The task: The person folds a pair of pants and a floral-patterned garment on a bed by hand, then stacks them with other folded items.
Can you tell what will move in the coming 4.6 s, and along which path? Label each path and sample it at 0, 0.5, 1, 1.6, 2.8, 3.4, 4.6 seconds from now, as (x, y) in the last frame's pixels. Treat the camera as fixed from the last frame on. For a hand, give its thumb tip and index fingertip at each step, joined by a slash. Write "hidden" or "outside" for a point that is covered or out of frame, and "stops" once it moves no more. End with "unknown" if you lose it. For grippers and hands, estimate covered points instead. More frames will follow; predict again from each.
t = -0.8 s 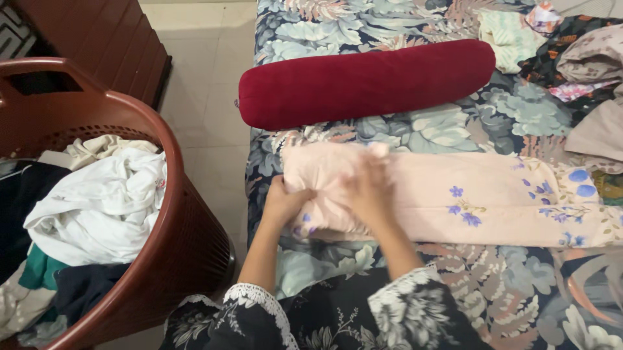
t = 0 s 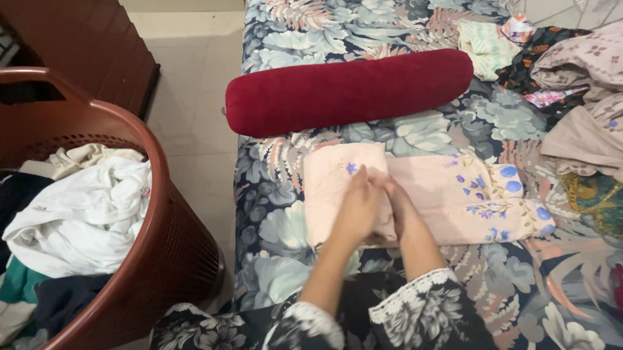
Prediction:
pale pink garment with blue flowers: (414, 197) (397, 199) (354, 197) (355, 204) (366, 196) (350, 210) outside
left hand: (376, 181)/(354, 167) (320, 197)/(302, 179) (339, 202)/(303, 157) (318, 206)/(288, 199) (358, 185)/(349, 158) (351, 203)/(312, 169) outside/(588, 254)
right hand: (383, 174)/(365, 170) (330, 205)/(339, 184) (345, 175)/(316, 180) (359, 188)/(370, 176) (392, 174)/(401, 157) (350, 240)/(368, 189) outside

